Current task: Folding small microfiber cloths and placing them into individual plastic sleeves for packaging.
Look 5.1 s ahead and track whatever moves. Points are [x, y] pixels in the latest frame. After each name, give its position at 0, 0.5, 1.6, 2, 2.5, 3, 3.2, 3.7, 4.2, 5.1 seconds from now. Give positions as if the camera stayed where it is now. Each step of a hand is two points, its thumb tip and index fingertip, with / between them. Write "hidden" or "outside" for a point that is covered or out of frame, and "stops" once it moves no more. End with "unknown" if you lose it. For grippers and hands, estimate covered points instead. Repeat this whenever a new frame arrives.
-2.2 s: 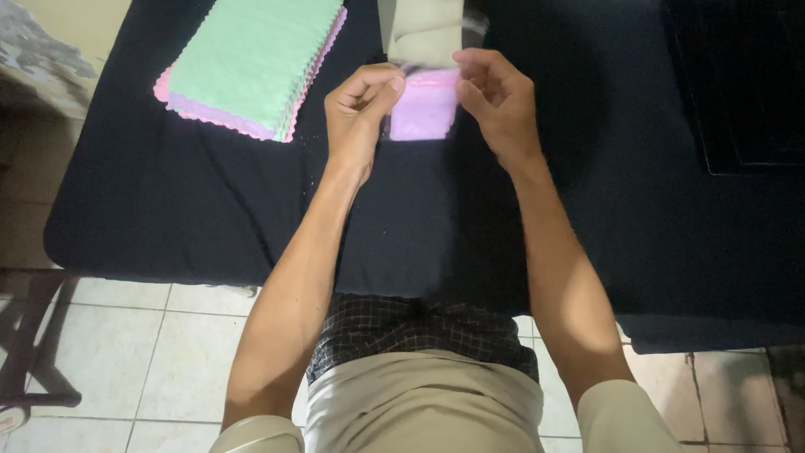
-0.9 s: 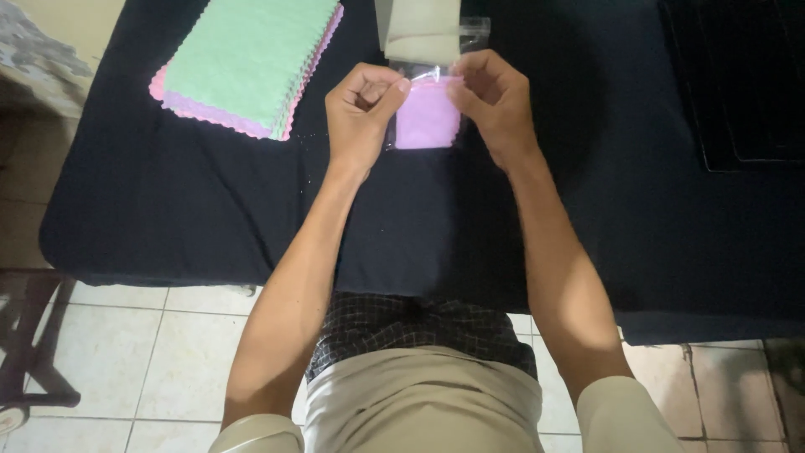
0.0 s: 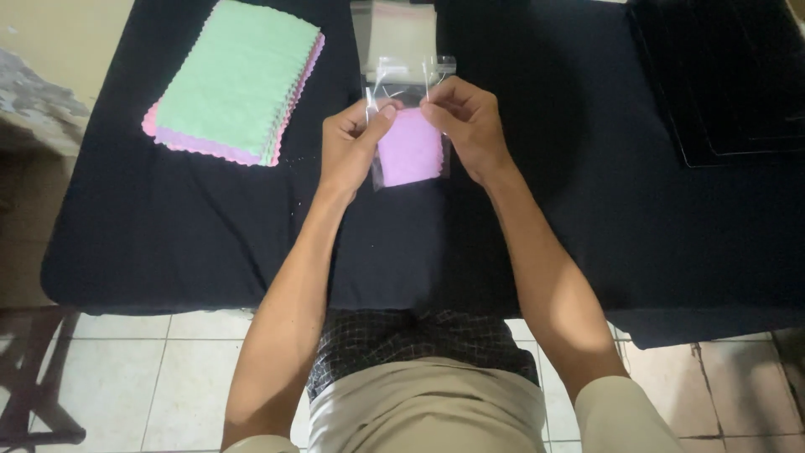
folded pink-lilac cloth in clear plastic sleeve: [410, 145] [418, 146] [420, 155] [421, 145] [405, 125] [421, 120] [409, 129] [402, 129] [408, 127] [405, 149]
left hand: [391, 110]/[401, 106] [393, 114]/[403, 102] [373, 133]/[403, 145] [397, 140]/[410, 114] [403, 131]/[385, 82] [372, 96]/[359, 69] [392, 107]/[395, 100] [385, 103]/[384, 106] [386, 106]/[390, 96] [404, 123]/[399, 135]
right hand: [423, 109]/[427, 113] [435, 108]/[433, 104] [456, 120]/[441, 131] [445, 126]/[435, 118] [425, 105]/[417, 103] [426, 114]/[422, 119] [412, 124]/[405, 121] [420, 110]/[431, 128] [424, 106]/[439, 127] [418, 128]/[410, 108]

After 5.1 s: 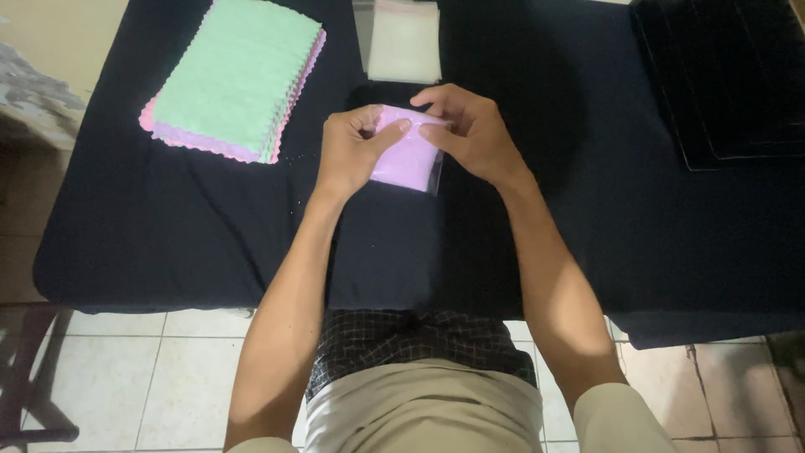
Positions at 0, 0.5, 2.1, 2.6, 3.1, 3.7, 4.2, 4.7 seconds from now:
folded pink-lilac cloth in clear plastic sleeve: [407, 150] [413, 144] outside outside outside hidden hidden hidden
two-sided green and lavender cloth: [237, 76] [237, 76] [237, 76] [237, 76] [237, 76] [237, 76] [237, 76] [223, 66]
left hand: [407, 124]/[402, 135] [402, 119]/[383, 150] [385, 131]/[387, 136] [385, 134]/[384, 137] [381, 139]/[383, 138] [391, 154]/[387, 146] [399, 156]/[393, 156] [408, 161]/[397, 150]
right hand: [421, 128]/[414, 108] [435, 116]/[429, 103] outside [799, 56]/[801, 43] [794, 53]/[774, 26] outside [356, 77]/[355, 76] [242, 148]/[234, 133]

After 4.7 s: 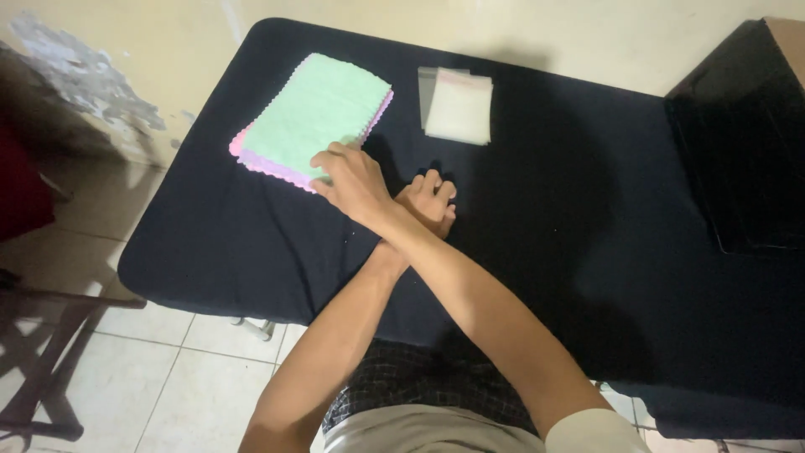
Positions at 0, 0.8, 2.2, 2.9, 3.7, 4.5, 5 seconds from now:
two-sided green and lavender cloth: [316, 116] [342, 104] [442, 171] [480, 252] [461, 225] [456, 221] [456, 221]
left hand: [454, 212]/[446, 201] [398, 155]/[397, 164] [432, 157]/[420, 112] [400, 211]/[407, 183] [422, 183]/[431, 171] [440, 203]/[428, 176] [442, 204]/[429, 176]
right hand: [317, 184]/[314, 170] [355, 122]/[353, 121] [458, 150]/[439, 145] [570, 220]/[565, 245] [500, 196]/[500, 181] [452, 213]/[454, 188] [502, 222]/[509, 192]

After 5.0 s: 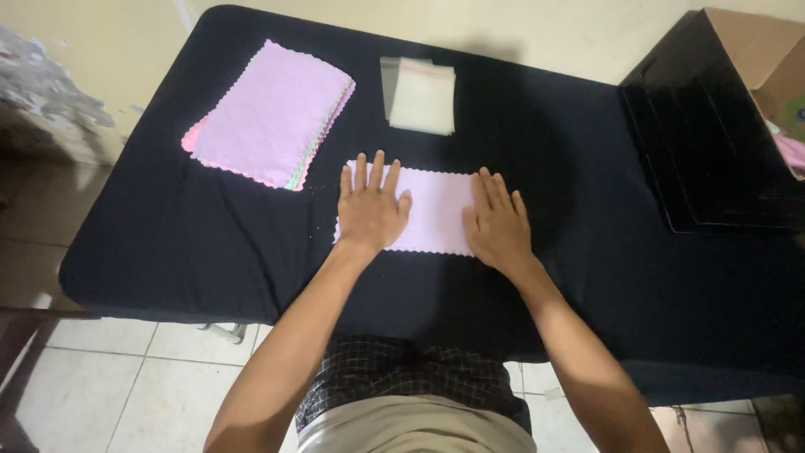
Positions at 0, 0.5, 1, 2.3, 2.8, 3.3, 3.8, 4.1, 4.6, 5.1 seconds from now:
left hand: [407, 193]/[394, 166] [457, 186]/[442, 156] [476, 209]/[458, 180] [397, 192]/[381, 164] [396, 193]/[381, 164] [396, 193]/[380, 164] [413, 188]/[396, 156] [487, 206]/[466, 180] [435, 202]/[419, 174] [383, 187]/[369, 163]
right hand: [467, 209]/[474, 179] [468, 210]/[477, 178] [470, 215]/[478, 180] [422, 185]/[423, 157] [403, 203]/[409, 176] [450, 211]/[459, 180] [460, 210]/[469, 179] [459, 225]/[466, 180] [459, 209]/[468, 180] [460, 209]/[469, 179]

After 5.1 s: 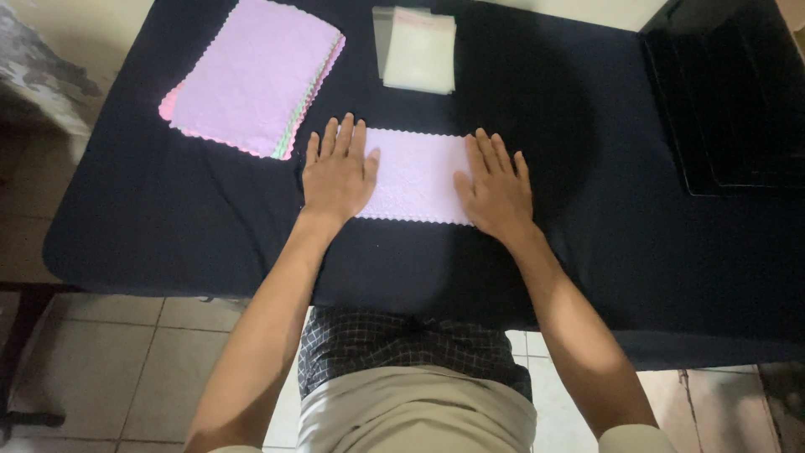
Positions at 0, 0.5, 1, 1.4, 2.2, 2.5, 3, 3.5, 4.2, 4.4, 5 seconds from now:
two-sided green and lavender cloth: [416, 176] [418, 178] [423, 137] [427, 129] [418, 174] stops
left hand: [375, 153]/[361, 128] [353, 145]/[358, 136] [348, 81]/[358, 89] [349, 151]/[355, 150] [395, 163]/[391, 137] [392, 178]/[385, 136] [395, 164]/[381, 133] [397, 164]/[381, 133] [471, 166]/[450, 139] [436, 164]/[420, 133] [383, 152]/[367, 122]
right hand: [458, 176]/[468, 143] [483, 156]/[478, 144] [497, 96]/[496, 92] [507, 152]/[506, 149] [427, 160]/[416, 138] [381, 154]/[379, 132] [430, 168]/[432, 137] [465, 168]/[471, 135] stops

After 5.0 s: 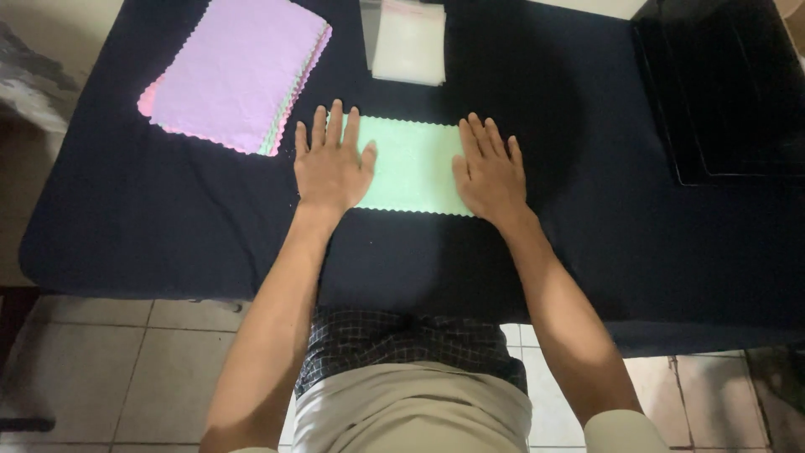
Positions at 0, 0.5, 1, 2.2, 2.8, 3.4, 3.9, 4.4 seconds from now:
left hand: [372, 144]/[355, 113] [372, 145]/[354, 112] [370, 143]/[359, 112] [424, 131]/[437, 121] [410, 135]/[418, 117] [402, 136]/[411, 121] [404, 137]/[413, 125] [433, 166]/[439, 141]
right hand: [456, 158]/[461, 125] [484, 163]/[491, 151] [473, 154]/[483, 123] [418, 210]/[425, 205] [416, 212]/[408, 199] [415, 210]/[422, 213] stops

